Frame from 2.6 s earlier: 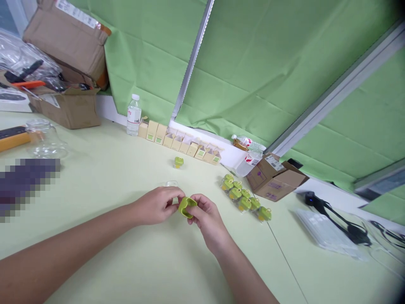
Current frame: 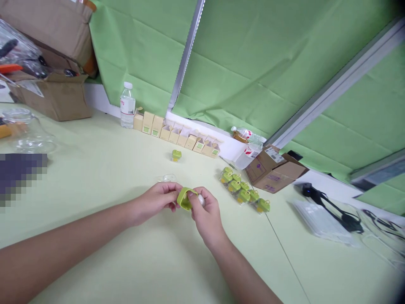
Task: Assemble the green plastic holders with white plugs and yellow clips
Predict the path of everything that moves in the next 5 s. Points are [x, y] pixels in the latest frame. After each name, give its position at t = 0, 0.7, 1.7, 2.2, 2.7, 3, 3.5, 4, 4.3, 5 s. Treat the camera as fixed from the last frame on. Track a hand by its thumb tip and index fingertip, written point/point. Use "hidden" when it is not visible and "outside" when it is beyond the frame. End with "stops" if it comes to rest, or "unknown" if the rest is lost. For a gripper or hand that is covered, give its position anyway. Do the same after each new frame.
green plastic holder cap: [185, 199] [185, 195] [184, 193] [181, 186] [182, 187] [182, 185] [182, 183] [184, 186] stops
white plug: [201, 199] [201, 200] [200, 201] [198, 190] [194, 188] [193, 188] [196, 190] [191, 191] stops
left hand: [185, 194]/[186, 199] [186, 191]/[181, 196] [186, 188]/[183, 195] [180, 182]/[182, 186] [180, 182]/[182, 186] [179, 178]/[184, 182] [180, 179]/[182, 177] [183, 186]/[186, 177] [184, 187]/[187, 179] [185, 188]/[189, 183]
right hand: [189, 190]/[191, 199] [188, 197]/[191, 198] [187, 196]/[188, 198] [198, 192]/[198, 180] [192, 191]/[196, 181] [192, 190]/[197, 183] [195, 192]/[200, 185] [189, 194]/[191, 183] [191, 193]/[195, 187] [190, 198]/[192, 187]

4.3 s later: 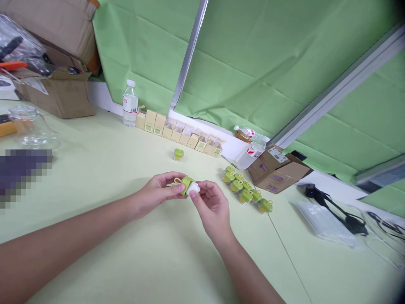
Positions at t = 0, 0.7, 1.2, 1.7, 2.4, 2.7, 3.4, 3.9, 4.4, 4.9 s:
green plastic holder cap: [187, 186] [186, 187] [187, 189] [191, 189] [185, 188] [184, 187] [180, 203] [194, 195] [184, 198] [182, 198]
small clear plastic cup: [169, 177] [169, 177] [169, 177] [169, 177] [169, 177] [169, 177] [169, 177] [168, 181] [178, 204] [179, 205]
left hand: [186, 185]/[189, 178] [187, 187]/[191, 182] [188, 189]/[191, 186] [188, 191]/[193, 184] [184, 185]/[192, 183] [182, 182]/[190, 181] [181, 212]/[189, 193] [174, 186]/[174, 164] [181, 214]/[192, 195] [180, 214]/[191, 194]
right hand: [193, 192]/[197, 186] [192, 197]/[194, 186] [191, 199]/[194, 188] [191, 198]/[197, 190] [199, 191]/[201, 182] [203, 187]/[205, 181] [187, 200]/[183, 199] [201, 188]/[200, 189] [192, 194]/[190, 193] [191, 194]/[188, 193]

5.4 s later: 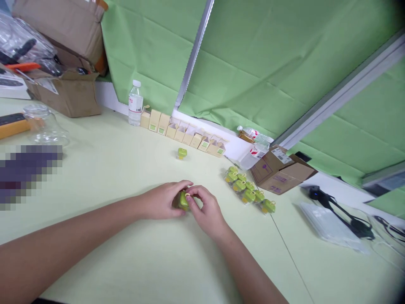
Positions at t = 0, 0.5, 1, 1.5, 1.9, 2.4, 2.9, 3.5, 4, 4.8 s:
green plastic holder cap: [184, 200] [235, 190] [258, 204] [256, 203] [257, 204] stops
small clear plastic cup: [181, 204] [233, 196] [257, 210] stops
green plastic holder cap: [182, 152] [182, 152] [182, 152] [182, 152] [182, 152] [182, 152] [182, 152] [175, 156] [178, 198] [201, 187]
small clear plastic cup: [181, 157] [181, 157] [181, 157] [181, 157] [181, 157] [181, 157] [181, 157] [175, 161] [175, 204] [174, 180]
left hand: [184, 211]/[195, 190] [184, 195]/[188, 176] [183, 197]/[187, 179] [181, 197]/[187, 181] [180, 196]/[186, 184] [180, 197]/[183, 193] [180, 193]/[183, 193] [173, 177]/[177, 179] [184, 206]/[194, 183] [176, 186]/[180, 175]
right hand: [190, 197]/[187, 198] [239, 188]/[237, 190] [265, 203]/[263, 202] [256, 198]/[256, 200] [237, 196]/[236, 193] [213, 198]/[213, 190] [204, 189]/[201, 183] [178, 152]/[176, 153] [183, 188]/[180, 191] [204, 182]/[202, 183]

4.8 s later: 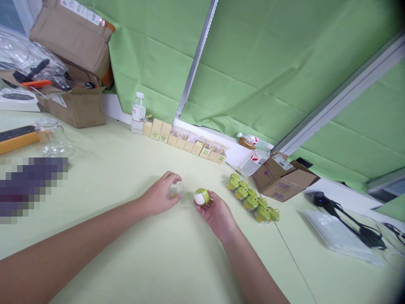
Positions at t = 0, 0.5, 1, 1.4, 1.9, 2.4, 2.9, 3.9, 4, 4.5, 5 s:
green plastic holder cap: [203, 196] [195, 195] [190, 199] [192, 202] [193, 203] [193, 203] [189, 198] [182, 190] [182, 190] [181, 189] [182, 198]
white plug: [199, 198] [194, 199] [191, 204] [188, 207] [189, 210] [189, 212] [189, 214] [197, 201] stops
left hand: [179, 195]/[182, 183] [177, 194]/[182, 178] [180, 208]/[200, 195] [181, 210]/[203, 203] [182, 212]/[203, 205] [183, 212]/[201, 202] [183, 215]/[204, 205] [186, 200]/[190, 184] [186, 199]/[191, 185] [185, 199]/[189, 184] [183, 206]/[190, 195]
right hand: [206, 190]/[204, 192] [195, 196]/[195, 191] [188, 203]/[186, 189] [186, 205]/[185, 193] [188, 207]/[186, 198] [185, 203]/[184, 196] [187, 209]/[187, 205] [192, 205]/[193, 196] [193, 204]/[194, 194] [197, 201]/[199, 191] [198, 205]/[195, 192]

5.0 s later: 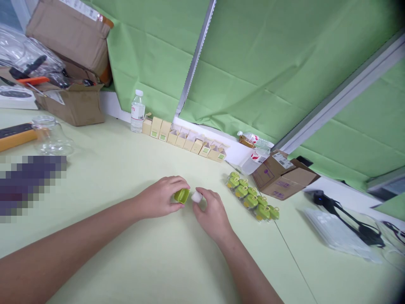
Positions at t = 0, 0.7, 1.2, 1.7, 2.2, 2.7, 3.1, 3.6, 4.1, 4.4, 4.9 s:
green plastic holder cap: [182, 196] [185, 199] [195, 198] [192, 199] [191, 201] [179, 193] [172, 204] stops
yellow loop clip: hidden hidden [189, 195] [186, 198] [194, 194] [202, 191] [190, 201] [185, 206] stops
left hand: [182, 204]/[190, 194] [188, 204]/[198, 194] [184, 196]/[190, 198] [184, 197]/[187, 203] [184, 210]/[201, 195] [178, 202]/[187, 191] [171, 213]/[176, 201] [154, 155]/[149, 165] [155, 164]/[148, 171] [156, 166]/[149, 173] [159, 161]/[152, 168]
right hand: [198, 204]/[194, 190] [193, 199]/[187, 200] [194, 197]/[194, 198] [190, 199]/[190, 201] [192, 204]/[192, 205] [202, 195]/[204, 198] [196, 206]/[191, 206] [216, 187]/[213, 186] [217, 192]/[215, 193] [216, 192]/[213, 193] [213, 189]/[211, 187]

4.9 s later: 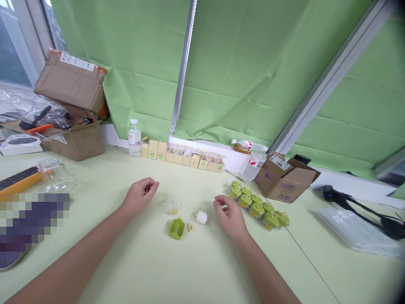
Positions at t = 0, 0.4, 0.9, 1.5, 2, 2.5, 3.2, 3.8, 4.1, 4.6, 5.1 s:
green plastic holder cap: [177, 228] [177, 227] [180, 219] [185, 217] [187, 218] [189, 227] [188, 222] [193, 226] [194, 223] [195, 222] [190, 216]
yellow loop clip: [190, 227] [190, 226] [204, 204] [201, 213] [193, 218] [192, 217] [191, 217] hidden hidden hidden hidden
left hand: [158, 184]/[152, 192] [182, 243]/[185, 222] [180, 227]/[189, 218] [183, 224]/[193, 211] [181, 223]/[195, 213] [184, 227]/[200, 220] [181, 222]/[198, 213] [184, 226]/[203, 212] [186, 217]/[197, 207] [189, 215]/[189, 222] [188, 223]/[196, 206]
right hand: [215, 203]/[213, 201] [195, 231]/[191, 227] [207, 209]/[203, 208] [204, 213]/[200, 207] [196, 222]/[191, 221] [199, 226]/[193, 233] [195, 222]/[188, 230] [190, 220]/[192, 218] [193, 221]/[194, 218] [195, 219]/[197, 218] [198, 212]/[196, 211]

